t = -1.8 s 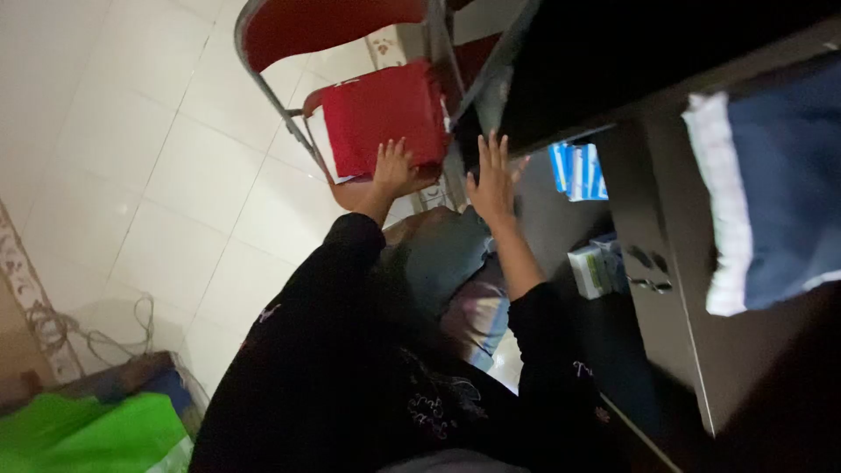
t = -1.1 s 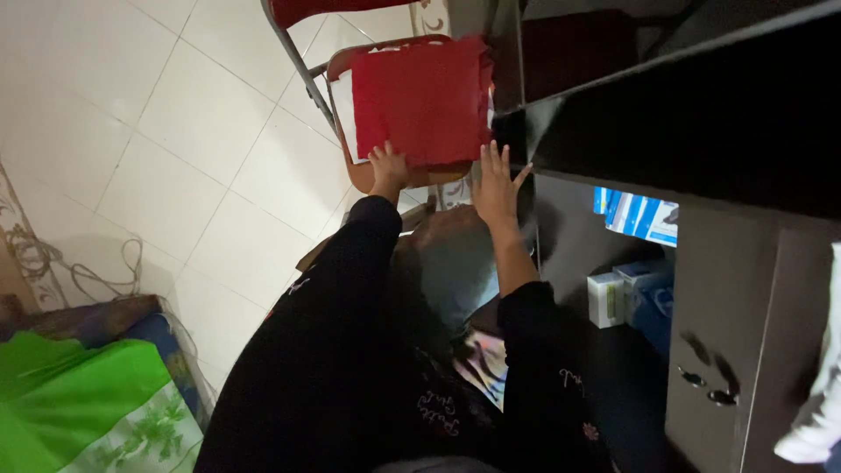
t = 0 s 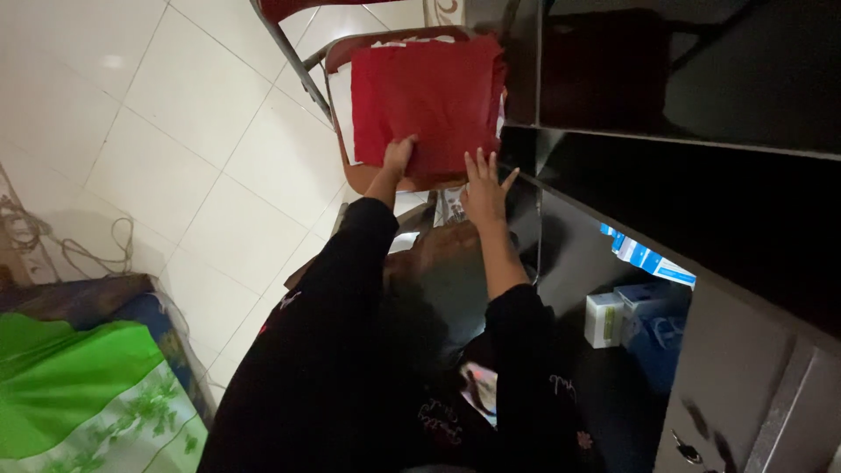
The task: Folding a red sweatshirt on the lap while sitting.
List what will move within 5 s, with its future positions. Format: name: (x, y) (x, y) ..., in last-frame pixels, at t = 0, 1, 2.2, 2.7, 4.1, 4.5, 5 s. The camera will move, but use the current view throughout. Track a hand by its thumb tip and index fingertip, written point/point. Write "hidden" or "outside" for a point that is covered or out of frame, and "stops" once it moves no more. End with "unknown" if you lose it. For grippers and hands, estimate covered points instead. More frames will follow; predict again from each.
red sweatshirt with blue panel: (444, 108) (455, 125) (570, 239) (590, 321) (610, 389) outside outside
left hand: (419, 129)/(414, 135) (430, 128)/(439, 133) (512, 225)/(538, 233) (561, 282)/(563, 283) (562, 304)/(563, 283) (626, 442)/(661, 460) (631, 439)/(636, 424)
right hand: (466, 188)/(467, 151) (489, 163)/(486, 146) (591, 255)/(584, 220) (606, 346)/(602, 306) (602, 426)/(616, 424) (580, 421)/(599, 440) (631, 466)/outside

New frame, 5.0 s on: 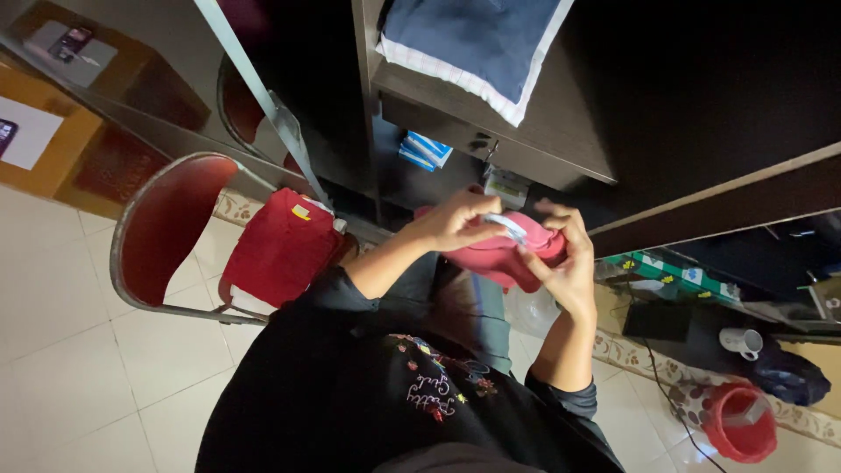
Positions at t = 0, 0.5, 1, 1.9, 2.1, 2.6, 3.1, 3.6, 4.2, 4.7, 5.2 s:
red sweatshirt with blue panel: (506, 252) (505, 242) (495, 228) (470, 248) (476, 249) (460, 238) (475, 255) (480, 244) (502, 244) (486, 232) (509, 258)
left hand: (506, 232)/(496, 224) (469, 238)/(477, 213) (508, 228)/(506, 202) (489, 234)/(496, 213) (472, 240)/(480, 216) (444, 215)/(462, 200) (476, 251)/(495, 214) (448, 221)/(461, 196) (457, 274)/(465, 252) (493, 247)/(500, 227) (469, 238)/(462, 226)
right hand: (519, 242)/(538, 226) (536, 247)/(552, 249) (489, 243)/(523, 195) (472, 260)/(479, 214) (486, 264)/(477, 234) (491, 272)/(487, 220) (485, 255)/(491, 229) (518, 248)/(529, 225) (524, 255)/(533, 233) (494, 246)/(540, 196) (563, 241)/(585, 242)

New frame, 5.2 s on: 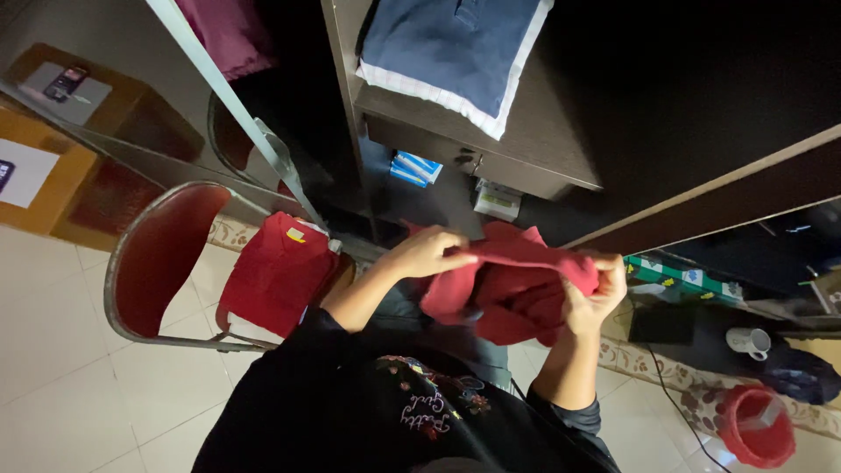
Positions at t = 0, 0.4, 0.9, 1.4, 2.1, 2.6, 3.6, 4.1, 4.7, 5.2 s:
red sweatshirt with blue panel: (510, 282) (480, 297) (509, 288) (492, 288) (513, 270) (513, 284) (528, 281) (508, 279) (552, 237) (500, 277)
left hand: (470, 262)/(463, 251) (509, 278)/(511, 268) (479, 274)/(474, 256) (502, 281)/(500, 261) (481, 269)/(483, 237) (485, 300)/(502, 264) (463, 250)/(476, 239) (499, 280)/(513, 243) (493, 162)/(504, 162) (537, 283)/(538, 238)
right hand: (562, 266)/(584, 267) (479, 289)/(501, 246) (558, 267)/(567, 269) (482, 281)/(498, 259) (524, 258)/(582, 231) (529, 284)/(541, 271) (581, 274)/(595, 266) (504, 277)/(512, 267) (678, 243)/(680, 255) (491, 294)/(519, 250)

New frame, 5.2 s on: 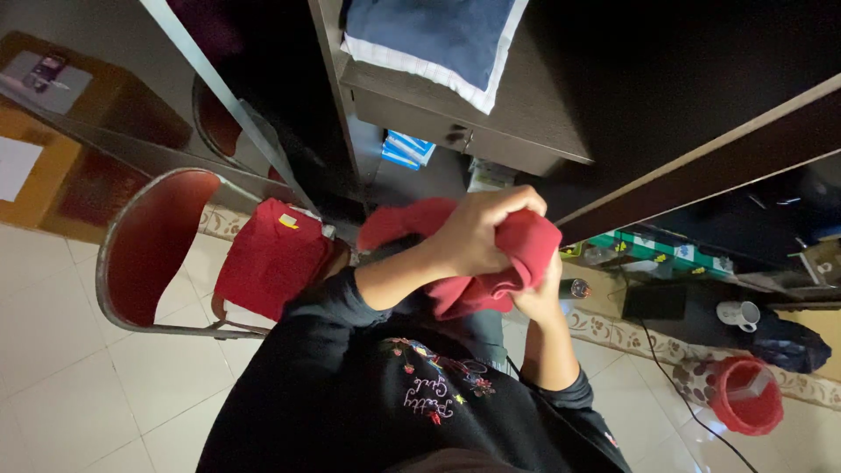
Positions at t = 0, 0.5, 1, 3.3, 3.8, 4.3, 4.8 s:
red sweatshirt with blue panel: (497, 260) (514, 245) (482, 270) (559, 171) (529, 230) (472, 286) (473, 287)
left hand: (533, 264)/(533, 218) (470, 225)/(474, 204) (503, 274)/(516, 245) unknown
right hand: (489, 277)/(515, 232) (574, 249)/(594, 219) (502, 269)/(513, 236) (663, 203)/(685, 170) (647, 260)/(653, 255) (541, 354)/(542, 354) (529, 285)/(527, 286)

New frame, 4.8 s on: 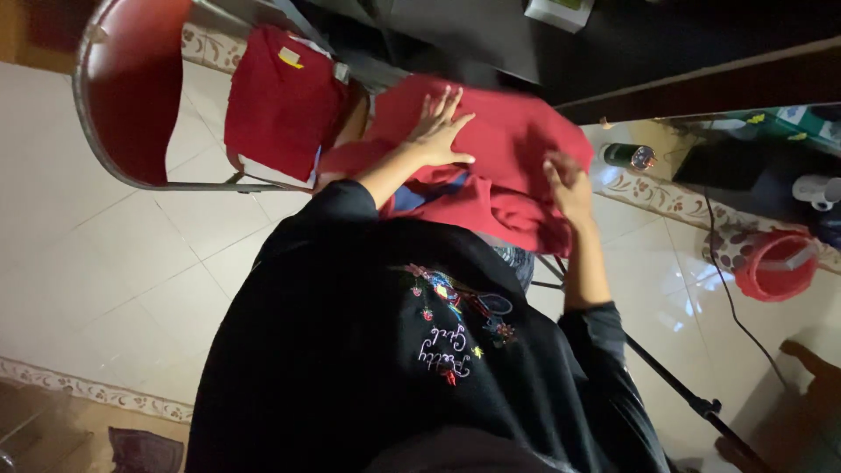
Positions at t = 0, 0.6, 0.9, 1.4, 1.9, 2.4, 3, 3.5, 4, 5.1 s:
red sweatshirt with blue panel: (480, 164) (477, 156) (477, 156) (474, 159) (473, 161) (477, 167) (462, 153) (464, 158) (462, 151) (457, 147)
left hand: (467, 165)/(473, 114) (473, 170)/(473, 118) (473, 170)/(474, 120) (482, 177)/(481, 140) (513, 227)/(523, 217) (504, 253)/(526, 249) (511, 229)/(508, 230) (440, 133)/(438, 99) (449, 131)/(450, 92) (419, 142)/(400, 109)
right hand: (547, 162)/(544, 161) (516, 148)/(539, 116) (516, 151)/(539, 119) (559, 181)/(581, 169) (571, 191)/(576, 170) (604, 187)/(602, 180) (588, 217)/(607, 201) (557, 170)/(552, 171) (530, 137)/(551, 113) (463, 170)/(459, 140)

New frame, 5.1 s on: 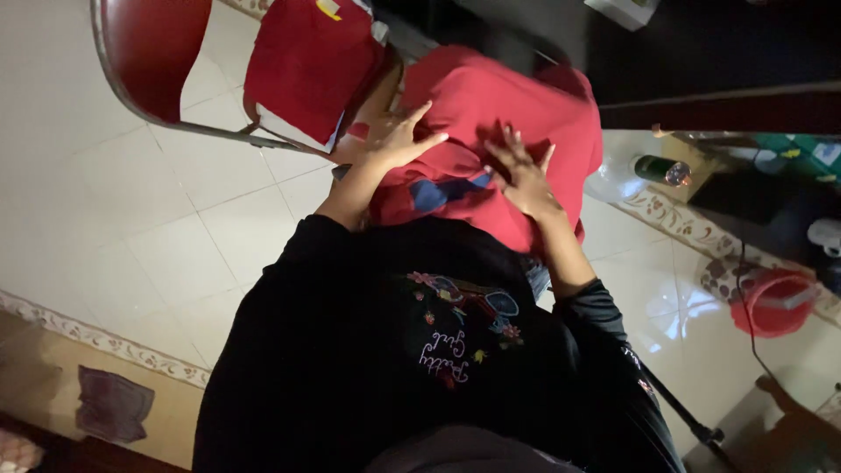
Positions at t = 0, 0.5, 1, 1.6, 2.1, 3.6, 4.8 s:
left hand: (445, 138)/(428, 98) (425, 139)/(399, 100) (397, 89)/(428, 84) (422, 105)/(424, 102) (389, 136)/(390, 135) (412, 112)/(401, 88) (539, 135)/(537, 106)
right hand: (488, 174)/(488, 141) (515, 144)/(534, 111) (468, 169)/(474, 173) (528, 123)/(532, 116) (483, 160)/(508, 128) (534, 126)/(550, 102) (602, 207)/(626, 194)

